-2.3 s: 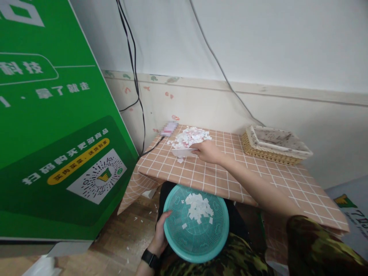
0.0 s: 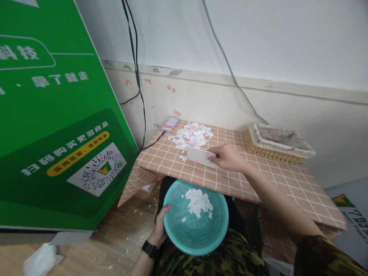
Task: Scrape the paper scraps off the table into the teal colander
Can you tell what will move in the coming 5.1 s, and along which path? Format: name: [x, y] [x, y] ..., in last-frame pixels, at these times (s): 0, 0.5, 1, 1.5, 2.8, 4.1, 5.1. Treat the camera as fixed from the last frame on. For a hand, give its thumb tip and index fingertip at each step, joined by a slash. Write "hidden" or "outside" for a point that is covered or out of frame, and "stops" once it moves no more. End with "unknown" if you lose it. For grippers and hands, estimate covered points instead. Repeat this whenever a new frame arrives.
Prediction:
teal plastic colander: [196, 216] [196, 217] [197, 217] [196, 216] [185, 216] [180, 212] [178, 211]
white scraper card: [202, 157] [194, 156] [192, 153] [194, 162] [205, 166] [197, 160] [190, 175]
left hand: [171, 206]/[176, 206] [171, 206]/[177, 206] [171, 205]/[177, 206] [172, 205]/[177, 205] [159, 206]/[162, 206] [156, 201]/[159, 198] [154, 199]/[158, 197]
right hand: [211, 158]/[209, 160] [205, 157]/[201, 157] [204, 156]/[200, 155] [210, 168]/[203, 168] [220, 170]/[212, 168] [208, 165]/[202, 161] [203, 176]/[195, 170]

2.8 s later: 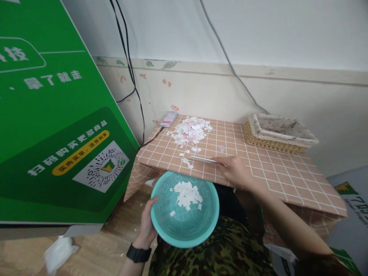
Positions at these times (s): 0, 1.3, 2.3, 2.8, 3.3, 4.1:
teal plastic colander: [185, 208] [181, 204] [179, 204] [189, 208] [201, 209] [201, 208]
white scraper card: [202, 159] [195, 154] [187, 169] [215, 148] [211, 146] [214, 150]
left hand: [160, 199]/[162, 199] [156, 194]/[160, 192] [155, 193]/[158, 191] [165, 196]/[168, 197] [178, 196]/[182, 195] [177, 196]/[182, 195]
right hand: [217, 163]/[210, 161] [206, 158]/[200, 155] [200, 169]/[192, 164] [226, 151]/[221, 148] [221, 149]/[217, 149] [225, 150]/[220, 150]

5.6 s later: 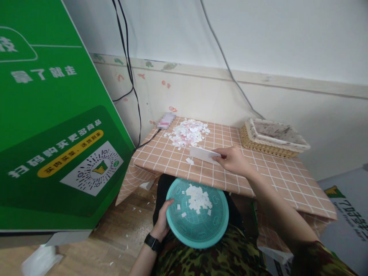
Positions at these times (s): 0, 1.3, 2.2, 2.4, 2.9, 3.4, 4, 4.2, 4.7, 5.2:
teal plastic colander: [197, 212] [188, 210] [188, 211] [188, 211] [196, 217] stops
white scraper card: [205, 155] [201, 163] [209, 159] [216, 157] [218, 149] [211, 145] [214, 148] [212, 151] [211, 147] [203, 149]
left hand: [173, 200]/[178, 200] [164, 198]/[166, 198] [163, 197]/[166, 197] [163, 197]/[166, 198] [173, 202]/[176, 203] stops
right hand: [215, 158]/[211, 157] [212, 165]/[207, 164] [221, 164]/[216, 162] [226, 161]/[221, 158] [227, 154]/[222, 150] [222, 146]/[217, 146] [225, 149]/[221, 150] [224, 151]/[220, 152] [223, 148]/[218, 148] [213, 153]/[209, 153]

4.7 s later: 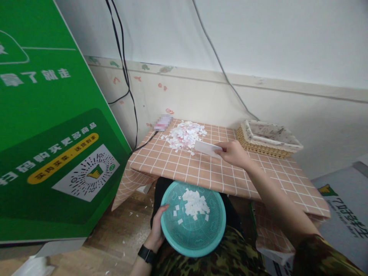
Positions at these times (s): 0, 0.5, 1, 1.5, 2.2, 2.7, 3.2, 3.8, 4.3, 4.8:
teal plastic colander: [193, 219] [193, 218] [193, 218] [193, 218] [193, 219] [193, 218] [193, 218] [193, 218] [184, 215] [184, 216]
white scraper card: [208, 149] [200, 151] [201, 152] [197, 154] [194, 165] [208, 163] [207, 161] [201, 152] [198, 169] [209, 145]
left hand: [169, 206]/[174, 206] [169, 206]/[174, 207] [168, 206]/[173, 207] [168, 206]/[173, 207] [169, 206]/[173, 206] [169, 206]/[173, 206] [168, 206]/[173, 206] [168, 206]/[172, 207] [159, 204]/[162, 203] [158, 203]/[161, 202]
right hand: [219, 150]/[214, 150] [210, 155]/[206, 154] [211, 157]/[205, 154] [209, 161]/[203, 157] [205, 182]/[197, 173] [217, 172]/[212, 167] [214, 167]/[211, 165] [210, 156]/[205, 157] [212, 172]/[203, 170] [221, 147]/[217, 147]

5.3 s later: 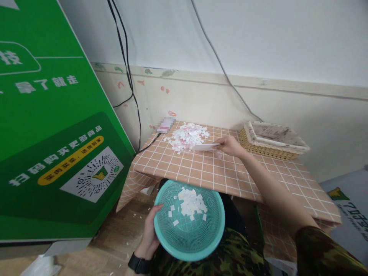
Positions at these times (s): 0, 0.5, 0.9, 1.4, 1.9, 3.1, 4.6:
teal plastic colander: [189, 219] [200, 222] stops
white scraper card: [205, 146] [204, 148] [196, 147] [207, 154] [199, 164] [214, 137] [216, 143]
left hand: [164, 206]/[167, 206] [174, 207]/[180, 208] stops
right hand: [215, 147]/[212, 148] [214, 148]/[213, 150] [206, 148]/[203, 147] [215, 149]/[212, 149] [207, 167]/[203, 164] [222, 137]/[219, 136] [225, 142]/[223, 143]

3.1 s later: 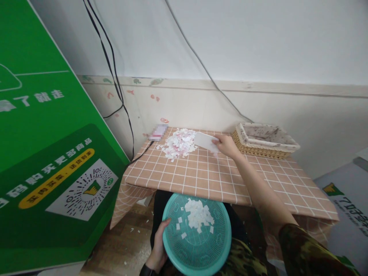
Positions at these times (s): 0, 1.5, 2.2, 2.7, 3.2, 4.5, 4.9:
white scraper card: [206, 142] [209, 148] [212, 149] [204, 149] [203, 152] [200, 153] [197, 152]
right hand: [214, 141]/[211, 141] [217, 147]/[215, 147] [219, 147]/[218, 147] [212, 148]/[210, 148] [210, 149]/[209, 149] [208, 150]/[206, 150] [205, 150]/[202, 149]

